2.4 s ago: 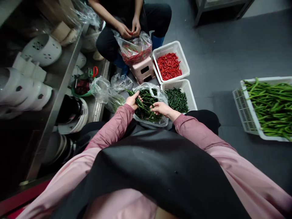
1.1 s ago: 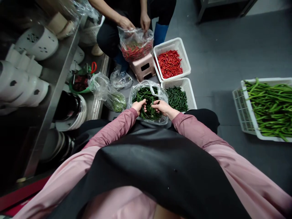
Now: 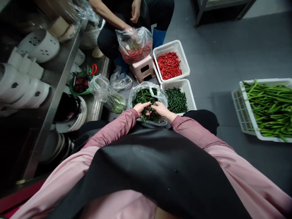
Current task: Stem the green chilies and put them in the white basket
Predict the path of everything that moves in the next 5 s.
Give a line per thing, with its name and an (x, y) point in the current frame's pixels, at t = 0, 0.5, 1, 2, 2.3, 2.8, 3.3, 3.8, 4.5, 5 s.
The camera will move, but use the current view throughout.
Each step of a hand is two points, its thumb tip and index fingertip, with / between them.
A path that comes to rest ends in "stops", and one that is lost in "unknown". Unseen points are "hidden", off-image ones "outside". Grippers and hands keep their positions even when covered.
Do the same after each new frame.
handful of green chilies: (148, 111) (151, 104) (153, 105) (150, 106) (151, 106) (150, 104) (150, 105) (151, 107) stops
left hand: (151, 102)/(152, 105) (154, 110)/(151, 110) (155, 106)/(151, 108) (154, 110)/(152, 111) (151, 111)/(150, 108) (148, 108)/(147, 106) (151, 110)/(149, 103) (149, 109)/(152, 105) (153, 109)/(151, 112) (150, 103)/(149, 105)
right hand: (150, 106)/(152, 108) (153, 104)/(153, 102) (154, 99)/(157, 100) (149, 104)/(152, 105) (151, 103)/(154, 104) (149, 104)/(151, 105) (148, 104)/(152, 105) (154, 100)/(156, 102) (153, 100)/(156, 101) (152, 105)/(154, 104)

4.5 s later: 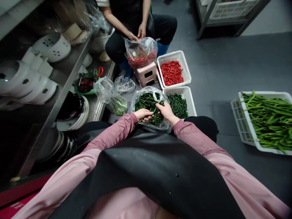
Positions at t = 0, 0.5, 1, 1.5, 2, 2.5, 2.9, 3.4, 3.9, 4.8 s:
left hand: (156, 113)/(153, 116) (153, 107)/(151, 109) (156, 111)/(154, 115) (150, 111)/(150, 111) (155, 114)/(150, 119) (146, 114)/(147, 115) (151, 120)/(149, 118) (148, 124)/(150, 121) (149, 117)/(149, 116) (154, 116)/(151, 118)
right hand: (156, 104)/(159, 105) (155, 109)/(156, 108) (156, 106)/(158, 105) (155, 110)/(157, 110) (157, 108)/(158, 108) (181, 94)/(190, 86) (162, 101)/(161, 101) (157, 113)/(157, 113) (156, 113)/(157, 115) (156, 109)/(156, 111)

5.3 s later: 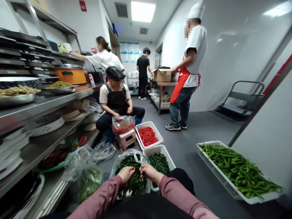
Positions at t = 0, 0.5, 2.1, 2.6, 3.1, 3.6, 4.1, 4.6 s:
handful of green chilies: (141, 170) (138, 171) (141, 176) (136, 178) (134, 178) (136, 173) (136, 171) (143, 171)
right hand: (140, 172)/(139, 171) (136, 169)/(139, 171) (137, 177)/(140, 174) (134, 177)/(135, 178) (132, 181)/(135, 181) (134, 173)/(134, 176) (133, 165)/(136, 169) (140, 165)/(141, 166)

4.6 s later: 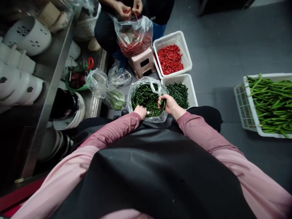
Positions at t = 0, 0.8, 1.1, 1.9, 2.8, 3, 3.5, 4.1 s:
handful of green chilies: (163, 103) (158, 105) (154, 106) (155, 106) (157, 107) (157, 107) (156, 107) (157, 101)
left hand: (146, 116)/(145, 115) (142, 116)/(143, 115) (147, 105)/(147, 105) unknown
right hand: (160, 97)/(161, 98) (152, 101)/(153, 102) (150, 107)/(151, 106) (152, 108)/(155, 108) (154, 108)/(155, 107) (155, 105)/(157, 105) (152, 106)/(154, 106) (152, 100)/(153, 102)

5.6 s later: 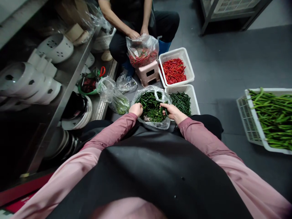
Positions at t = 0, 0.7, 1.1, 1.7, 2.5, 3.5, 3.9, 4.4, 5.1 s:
handful of green chilies: (165, 111) (162, 112) (163, 112) (159, 116) (158, 114) (161, 117) (158, 111) (167, 109) hidden
left hand: (144, 111)/(145, 109) (142, 107)/(139, 105) (146, 108)/(145, 111) (157, 113)/(154, 115) (155, 109)/(153, 110) (162, 123)/(154, 125) (154, 115)/(151, 119) (159, 118)/(157, 119) (146, 109)/(148, 108)
right hand: (160, 104)/(161, 107) (157, 108)/(158, 110) (158, 108)/(159, 110) (155, 112)/(155, 112) (154, 114)/(154, 114) (155, 111)/(157, 113) (154, 113)/(154, 110) (165, 102)/(166, 103) (173, 95)/(172, 96)

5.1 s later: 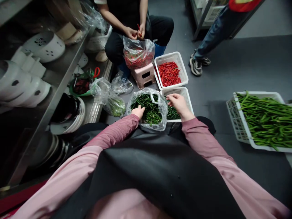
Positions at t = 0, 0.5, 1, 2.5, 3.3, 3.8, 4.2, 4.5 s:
handful of green chilies: hidden hidden hidden (147, 113) (148, 119) (148, 118) stops
left hand: (142, 111)/(144, 110) (149, 120)/(148, 121) (142, 114)/(140, 114) (146, 107)/(146, 111) (148, 116)/(147, 118) (146, 115)/(145, 115) (149, 113)/(147, 116) (147, 113)/(147, 116)
right hand: (169, 97)/(168, 98) (153, 119)/(152, 120) (155, 114)/(153, 114) (154, 111)/(154, 113) (149, 113)/(154, 115) (152, 116)/(154, 116) (150, 118)/(150, 118) (150, 116)/(147, 116)

